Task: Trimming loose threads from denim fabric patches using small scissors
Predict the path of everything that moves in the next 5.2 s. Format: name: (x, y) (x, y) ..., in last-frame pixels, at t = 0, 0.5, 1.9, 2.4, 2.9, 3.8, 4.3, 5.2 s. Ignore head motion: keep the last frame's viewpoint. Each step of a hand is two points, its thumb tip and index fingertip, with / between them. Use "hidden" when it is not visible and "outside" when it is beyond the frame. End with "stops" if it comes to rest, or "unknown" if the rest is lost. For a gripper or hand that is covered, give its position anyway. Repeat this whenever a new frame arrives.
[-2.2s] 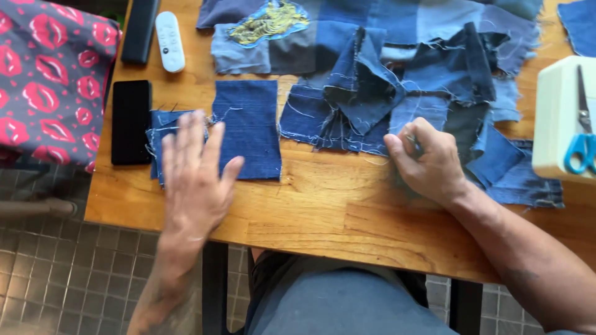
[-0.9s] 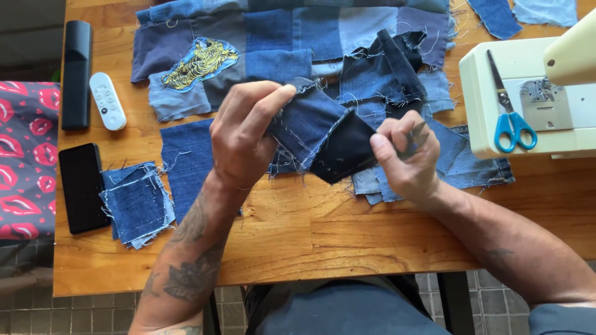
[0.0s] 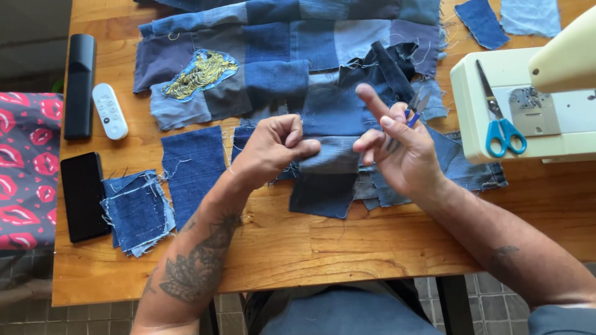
small thread snips: (410, 115) (383, 137) (390, 130) (348, 153) (333, 156) (330, 166) stops
dark blue denim patch: (322, 194) (308, 182) (333, 207) (324, 188) (313, 190) (311, 196) stops
gray and blue denim strip: (332, 130) (316, 132) (359, 175) (339, 162) (334, 169) (336, 175) stops
left hand: (318, 145)/(289, 146) (318, 140)/(313, 101) (335, 187)/(330, 183) (320, 173)/(311, 168) (309, 172)/(303, 169) stops
right hand: (381, 119)/(399, 129) (339, 158)/(371, 149) (353, 140)/(380, 144) (342, 162)/(350, 141) (329, 165)/(320, 138) (330, 170)/(324, 156) (330, 168)/(325, 163) (331, 165)/(326, 163)

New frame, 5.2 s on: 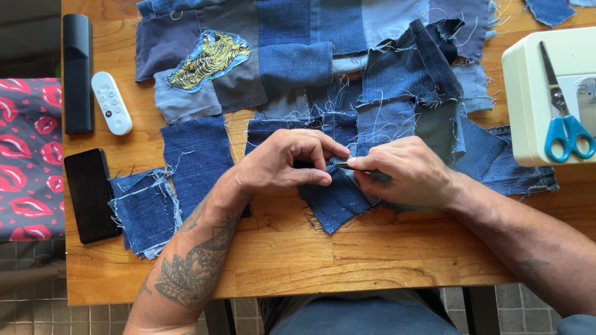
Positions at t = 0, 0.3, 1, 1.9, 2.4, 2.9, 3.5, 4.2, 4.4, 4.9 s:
dark blue denim patch: (335, 201) (333, 202) (333, 201) (332, 197) (328, 202) (327, 200) (326, 200) (324, 199) stops
gray and blue denim strip: (363, 178) (362, 179) (361, 178) (361, 176) (361, 179) (360, 177) (359, 174) (358, 174) (357, 173) (354, 170)

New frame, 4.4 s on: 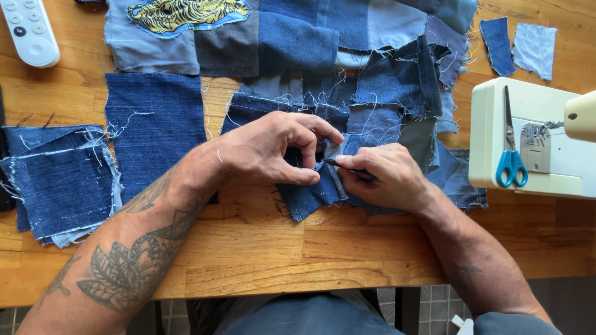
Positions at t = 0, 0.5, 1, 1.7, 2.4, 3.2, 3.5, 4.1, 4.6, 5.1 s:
small thread snips: (348, 167) (347, 166) (349, 165) (349, 166) (350, 168) (357, 156) (366, 153) (359, 152) (370, 148) (356, 151)
dark blue denim patch: (305, 194) (304, 192) (304, 191) (304, 191) (305, 192) (313, 174) (326, 164) (324, 169) (316, 171) (316, 172)
gray and blue denim strip: (346, 171) (344, 168) (345, 165) (346, 162) (347, 160) (350, 146) (354, 143) (357, 141) (353, 155) (349, 162)
left hand: (316, 180)/(311, 172) (316, 181)/(310, 173) (313, 184)/(308, 175) (313, 184)/(308, 175) (313, 186)/(308, 178) (317, 186)/(312, 176) (323, 176)/(315, 160) (341, 164)/(333, 160) (328, 154)/(322, 149) (326, 156)/(322, 150)
right hand: (342, 163)/(340, 162) (341, 163)/(341, 160) (345, 164)/(344, 160) (345, 165)/(344, 161) (347, 167)/(343, 161) (338, 161)/(349, 143) (350, 156)/(356, 147) (348, 158)/(351, 149) (352, 158)/(359, 118) (348, 156)/(347, 133)

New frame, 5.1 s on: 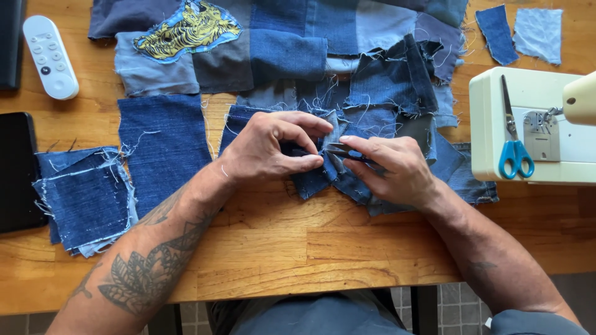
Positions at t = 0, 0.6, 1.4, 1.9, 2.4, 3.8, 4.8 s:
left hand: (320, 160)/(316, 155) (321, 163)/(318, 157) (320, 163)/(317, 157) (321, 165)/(317, 159) (321, 168)/(317, 160) (317, 175)/(315, 166) (318, 174)/(316, 165)

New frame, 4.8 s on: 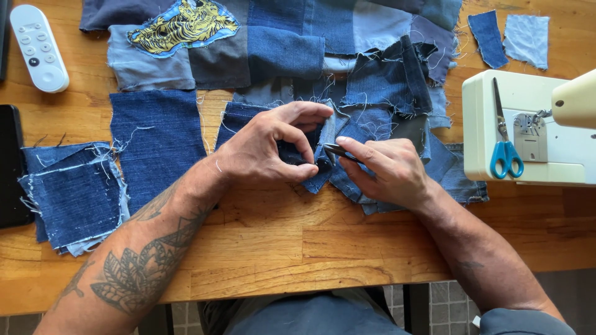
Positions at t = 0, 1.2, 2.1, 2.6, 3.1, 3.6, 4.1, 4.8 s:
small thread snips: (346, 154) (346, 154) (337, 153) (388, 137) (430, 121) (413, 139) (394, 133) (338, 152)
dark blue denim patch: (315, 177) (316, 174) (314, 174) (318, 163) (347, 164) (324, 190) (321, 205) (315, 186)
gray and blue denim strip: (339, 154) (339, 151) (339, 151) (344, 154) (367, 129) (362, 138) (355, 139) (343, 124)
left hand: (316, 173)/(313, 163) (316, 175)/(313, 166) (316, 179)/(313, 169) (321, 197)/(320, 187) (325, 187)/(320, 185) (337, 182)/(335, 154) (327, 196)/(345, 173) (314, 172)/(327, 130)
right hand: (344, 157)/(339, 138) (345, 157)/(339, 138) (343, 156)/(333, 141) (341, 152)/(371, 156) (371, 130)/(408, 141) (354, 146)/(391, 156) (357, 132)/(376, 148) (339, 156)/(334, 137)

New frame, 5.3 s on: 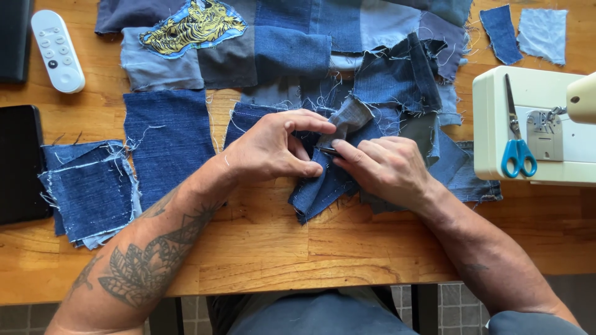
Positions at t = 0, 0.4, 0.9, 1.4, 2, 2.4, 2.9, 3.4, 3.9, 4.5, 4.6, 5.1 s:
small thread snips: (337, 154) (341, 152) (337, 152) (392, 154) (396, 202) (384, 181) (383, 191) hidden hidden (391, 226) stops
dark blue denim patch: (320, 188) (320, 188) (320, 189) (327, 168) (326, 221) (319, 222) (312, 217) (313, 217) (315, 218) (338, 193) (331, 175) (326, 154)
left hand: (318, 173)/(334, 131) (317, 174)/(334, 124) (316, 175)/(335, 121) (329, 163)/(324, 70) (317, 218)/(333, 175) (343, 301)/(328, 240) (343, 298)/(324, 234) (346, 296)/(325, 234) (344, 294)/(324, 235) (322, 201)/(320, 192) (326, 170)/(316, 164) (318, 144)/(319, 153)
right hand: (343, 158)/(335, 144) (345, 158)/(338, 139) (344, 158)/(334, 142) (346, 159)/(380, 158) (344, 205)/(377, 206) (380, 190)/(393, 170) (340, 202)/(342, 204) (350, 195)/(351, 200) (349, 197)/(352, 199) (337, 224)/(323, 158) (322, 202)/(322, 175) (359, 150)/(360, 152)

